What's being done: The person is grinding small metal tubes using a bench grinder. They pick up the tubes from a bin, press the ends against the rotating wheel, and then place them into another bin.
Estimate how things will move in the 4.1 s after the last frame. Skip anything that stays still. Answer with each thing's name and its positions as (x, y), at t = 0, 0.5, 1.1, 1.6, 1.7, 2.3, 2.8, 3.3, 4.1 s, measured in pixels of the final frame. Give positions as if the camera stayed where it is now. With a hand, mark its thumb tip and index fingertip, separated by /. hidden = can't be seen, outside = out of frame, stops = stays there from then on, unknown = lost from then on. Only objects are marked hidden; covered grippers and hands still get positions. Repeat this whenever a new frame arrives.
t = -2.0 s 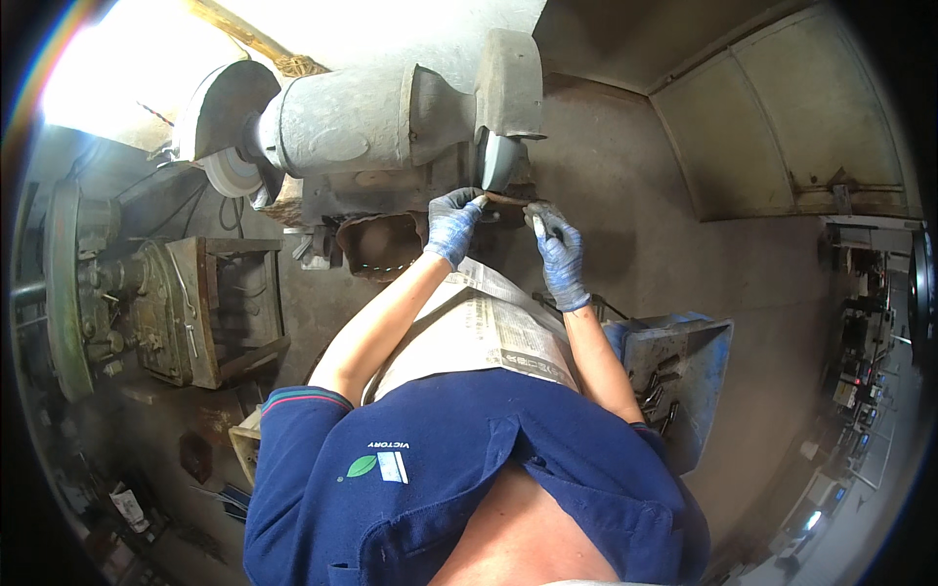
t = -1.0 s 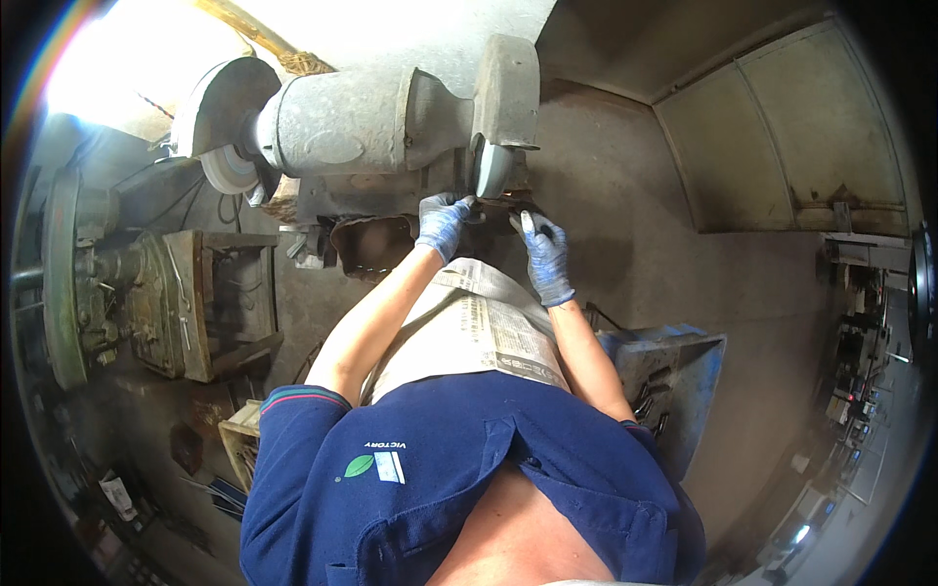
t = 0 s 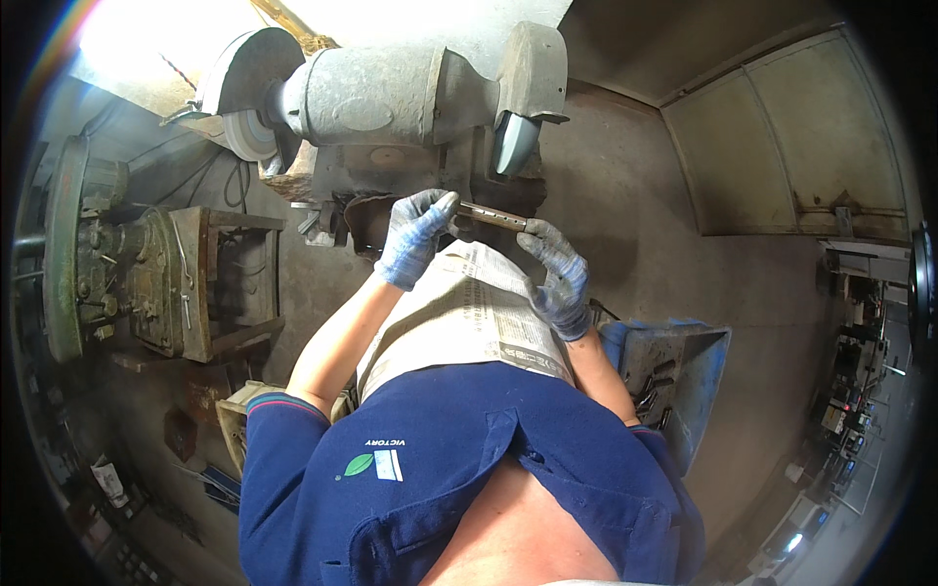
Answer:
small rusty metal tube with holes: (491, 215) (506, 205) (518, 185) (484, 179) (493, 181) (480, 177) (516, 240) (641, 395) hidden
left hand: (455, 202)/(464, 209) (479, 201)/(481, 197) (494, 180)/(497, 180) (464, 177)/(468, 177) (473, 177)/(477, 179) (460, 174)/(464, 175) (479, 242)/(482, 230) (459, 255)/(461, 246) (270, 436)/(269, 433)
right hand: (519, 276)/(522, 238) (529, 245)/(526, 224) (544, 208)/(538, 196) (512, 199)/(508, 191) (522, 199)/(516, 193) (513, 196)/(504, 188) (529, 293)/(540, 261) (634, 387)/(647, 375) (504, 285)/(496, 268)

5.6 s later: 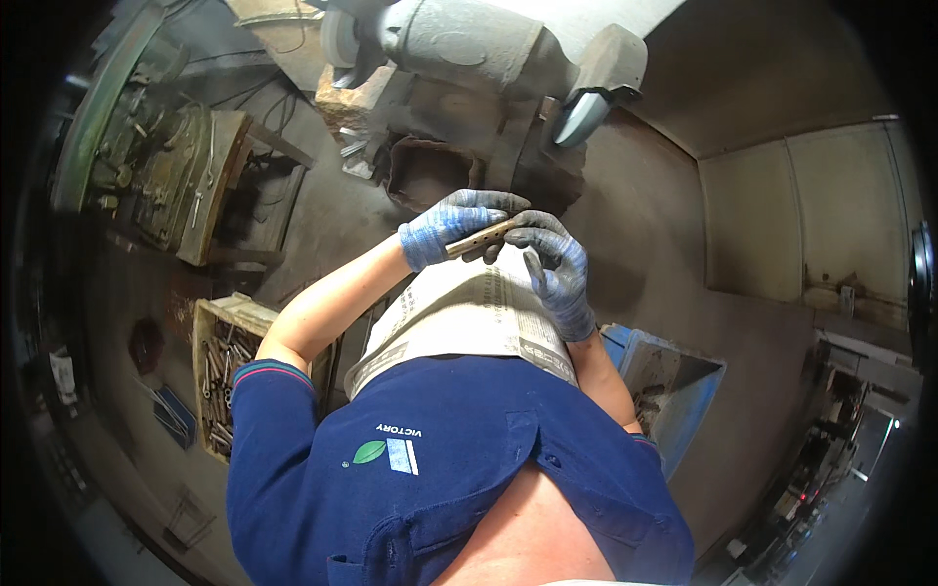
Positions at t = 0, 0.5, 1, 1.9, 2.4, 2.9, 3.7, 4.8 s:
small rusty metal tube with holes: (481, 237) (532, 201) (532, 187) (564, 161) (552, 157) (565, 166) (547, 176) (568, 163)
left hand: (503, 212)/(523, 208) (502, 204)/(501, 194) (505, 179)/(509, 176) (539, 156)/(543, 153) (535, 150)/(540, 151) (548, 153)/(550, 155) (521, 152)/(518, 163) (548, 157)/(550, 158)
right hand: (519, 248)/(513, 236) (583, 223)/(562, 213) (560, 217)/(555, 204) (579, 190)/(580, 176) (573, 182)/(570, 174) (582, 189)/(577, 184) (554, 219)/(570, 191) (589, 190)/(586, 181)

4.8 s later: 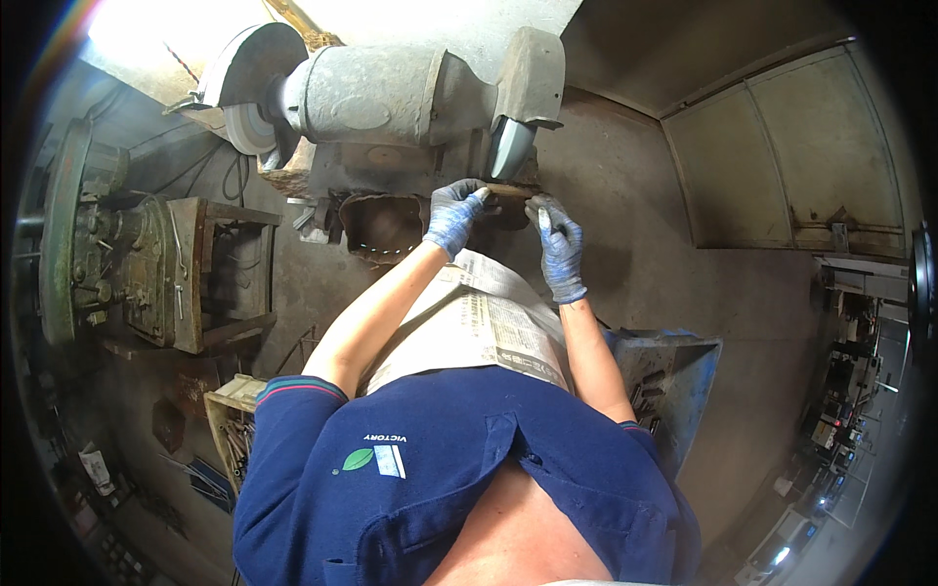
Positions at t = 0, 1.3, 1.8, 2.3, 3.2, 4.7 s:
small rusty metal tube with holes: (510, 189) (480, 179) (496, 224) (508, 245) (643, 387) hidden
left hand: (488, 189)/(491, 189) (460, 173)/(464, 176) (460, 230)/(466, 219) (470, 251)/(475, 231) (430, 239)/(431, 235) (258, 427)/(253, 420)
right hand: (538, 213)/(533, 203) (512, 198)/(501, 191) (524, 263)/(521, 238) (524, 300)/(534, 263) (660, 395)/(658, 394) (528, 277)/(522, 268)

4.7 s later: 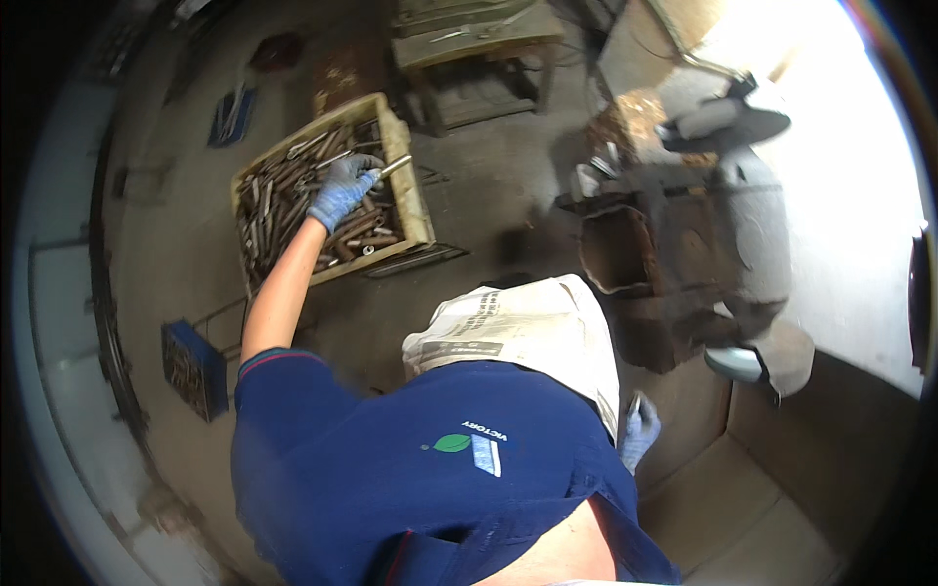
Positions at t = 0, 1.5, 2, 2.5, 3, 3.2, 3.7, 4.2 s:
small rusty metal tube with holes: (391, 168) (672, 337) (680, 366) (686, 371) (695, 360) (694, 360) (693, 359) (691, 333)
left hand: (380, 174)/(381, 164) (670, 315)/(670, 319) (682, 339)/(678, 337) (679, 347)/(683, 344) (688, 340)/(690, 341) (689, 340)/(693, 339) (690, 338)/(693, 339) (686, 315)/(688, 315)
right hand: (635, 401)/(637, 392) (646, 378)/(672, 370) (662, 389)/(677, 385) (669, 400)/(683, 392) (673, 386)/(689, 382) (673, 384)/(687, 380) (681, 383)/(688, 376) (680, 363)/(685, 354)

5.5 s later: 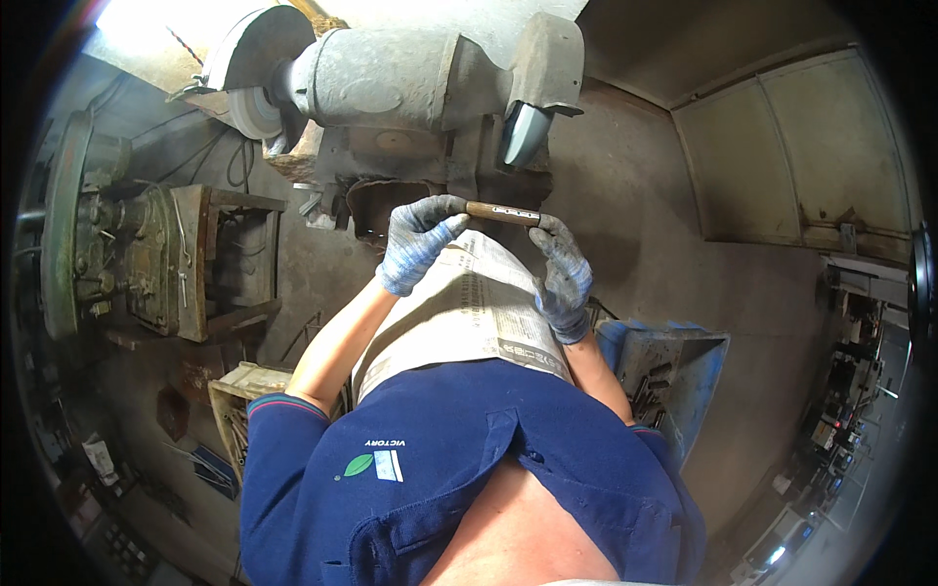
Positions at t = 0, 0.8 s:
small rusty metal tube with holes: (504, 214) (510, 194)
left hand: (464, 221)/(467, 208) (477, 196)/(479, 188)
right hand: (527, 275)/(533, 232) (537, 234)/(534, 212)

